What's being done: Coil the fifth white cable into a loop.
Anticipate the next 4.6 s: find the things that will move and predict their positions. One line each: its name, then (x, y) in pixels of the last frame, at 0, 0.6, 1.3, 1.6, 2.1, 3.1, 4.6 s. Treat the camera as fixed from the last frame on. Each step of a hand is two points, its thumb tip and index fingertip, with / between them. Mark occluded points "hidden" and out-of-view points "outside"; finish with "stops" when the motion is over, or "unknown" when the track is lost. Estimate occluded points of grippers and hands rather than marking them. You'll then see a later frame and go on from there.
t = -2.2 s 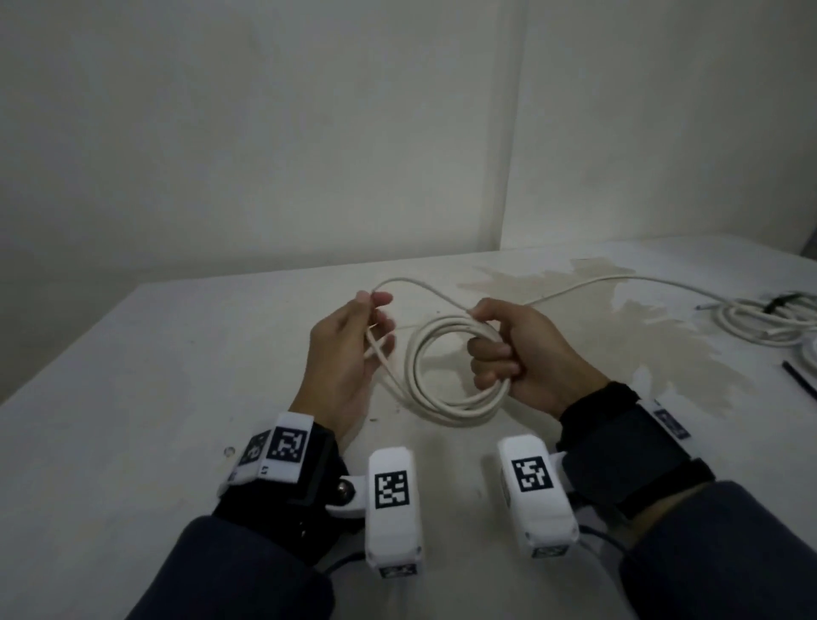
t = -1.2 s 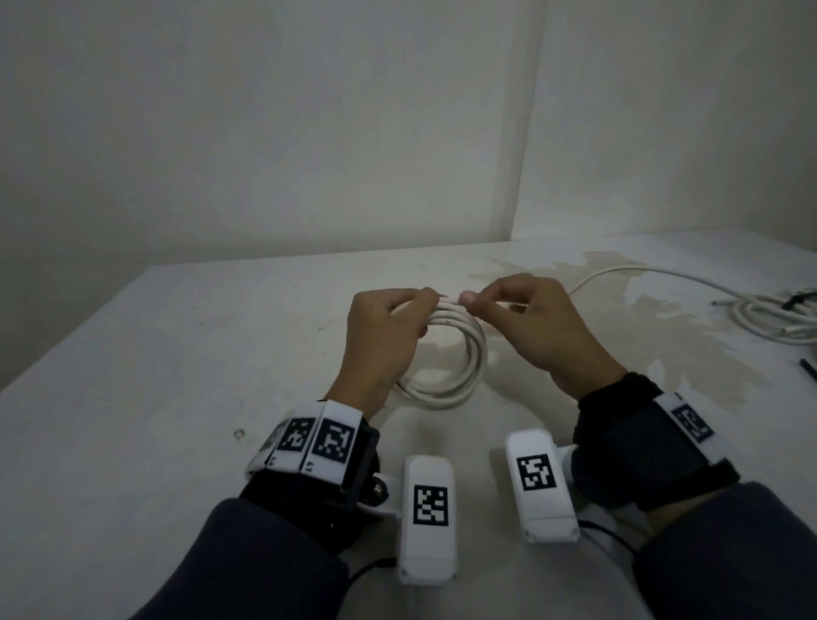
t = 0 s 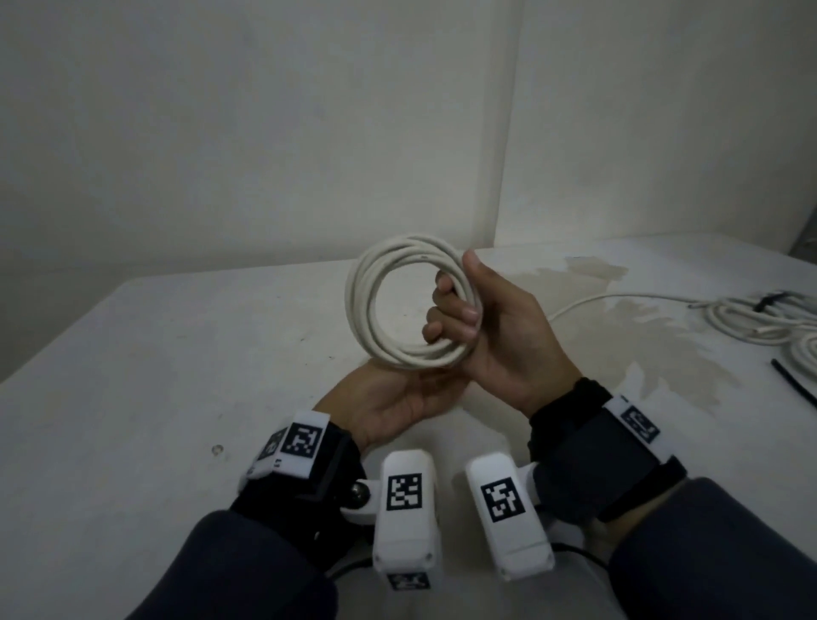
white cable coil: (414, 303) (443, 301) (432, 331) (434, 351) (432, 369) (391, 337) (400, 348)
left hand: (454, 350)/(470, 347) (403, 304)/(402, 282) (385, 288)/(410, 268) (393, 297)/(425, 295) (410, 294)/(444, 299) (360, 267)/(373, 296) (381, 277)/(371, 310)
right hand: (463, 250)/(442, 284) (490, 273)/(474, 293) (460, 285)/(442, 301) (448, 295)/(446, 300) (431, 304)/(450, 255) (433, 298)/(428, 295) (435, 314)/(420, 313)

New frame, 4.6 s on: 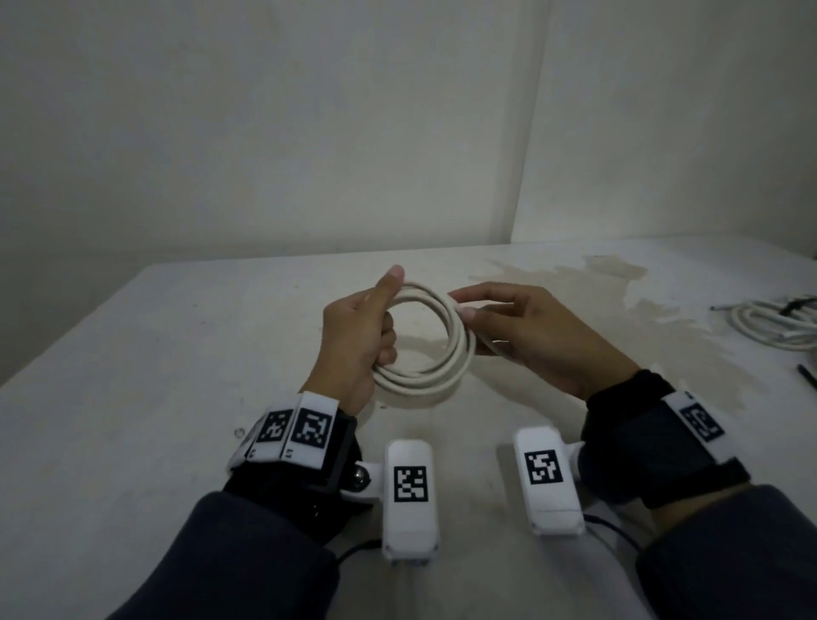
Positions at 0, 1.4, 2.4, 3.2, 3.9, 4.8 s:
white cable coil: (423, 340) (432, 345) (403, 317) (429, 304) (437, 330) (412, 323)
left hand: (405, 269)/(395, 302) (419, 273)/(406, 308) (354, 261)/(360, 293) (371, 271)/(405, 284) (416, 266)/(431, 298) (371, 269)/(397, 295)
right hand: (458, 307)/(443, 306) (505, 269)/(494, 278) (452, 314)/(461, 319) (461, 288)/(480, 293) (461, 291)/(465, 287) (458, 283)/(464, 310)

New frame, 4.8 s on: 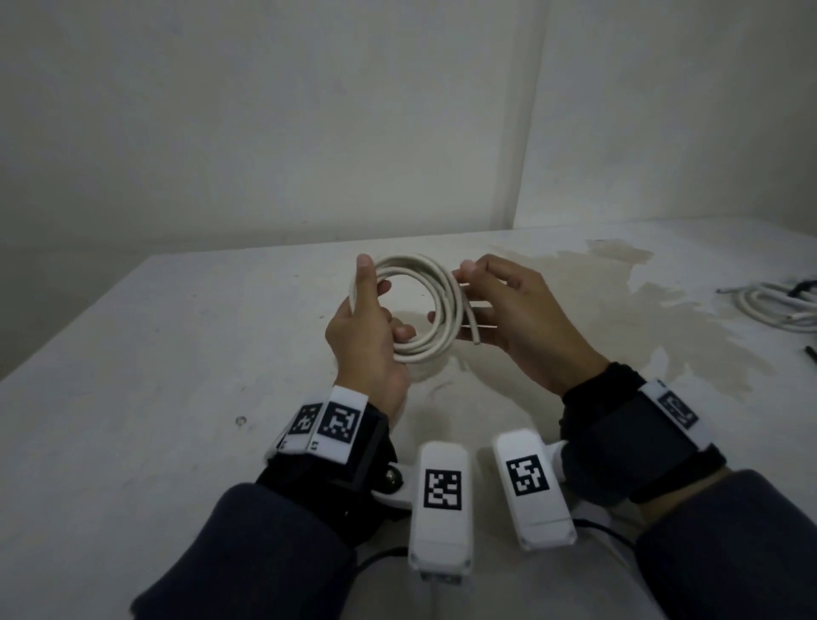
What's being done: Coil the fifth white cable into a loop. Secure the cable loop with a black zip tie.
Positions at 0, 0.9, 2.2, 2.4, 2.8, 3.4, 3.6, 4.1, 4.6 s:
white cable coil: (411, 308) (475, 340) (512, 384) (540, 384) (540, 385) (466, 374) stops
black zip tie: (812, 354) (812, 354) (812, 354) (812, 354) (752, 386) (482, 305) (469, 309) (468, 334) (464, 330)
left hand: (369, 254)/(396, 280) (438, 277)/(450, 296) (500, 322)/(506, 338) (537, 323)/(542, 345) (535, 324)/(543, 344) (456, 319)/(456, 338) (454, 316)/(444, 333) (460, 315)/(466, 330) (458, 316)/(467, 324)
right hand: (457, 267)/(463, 294) (477, 313)/(489, 300) (527, 363)/(529, 354) (664, 320)/(664, 323) (747, 364)/(753, 365) (491, 295)/(494, 278) (471, 302)/(475, 288) (475, 328)/(483, 321) (474, 332)/(475, 326)

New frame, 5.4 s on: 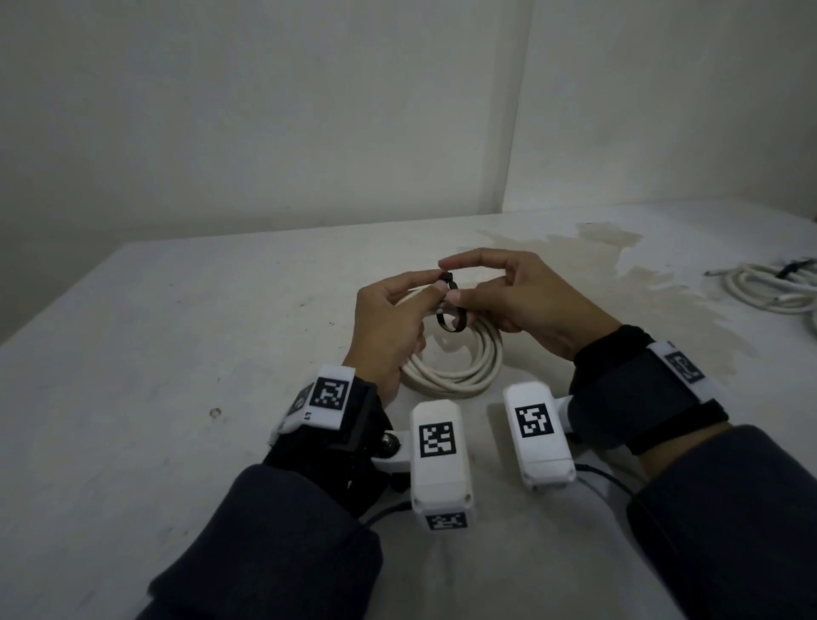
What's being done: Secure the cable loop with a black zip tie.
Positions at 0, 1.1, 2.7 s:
white cable coil: (452, 354) (452, 356) (468, 372)
black zip tie: (451, 307) (455, 302) (515, 299)
left hand: (439, 284)/(444, 274) (438, 287)/(445, 283) (490, 307)/(477, 324)
right hand: (446, 290)/(438, 264) (451, 314)/(443, 278) (499, 258)/(501, 269)

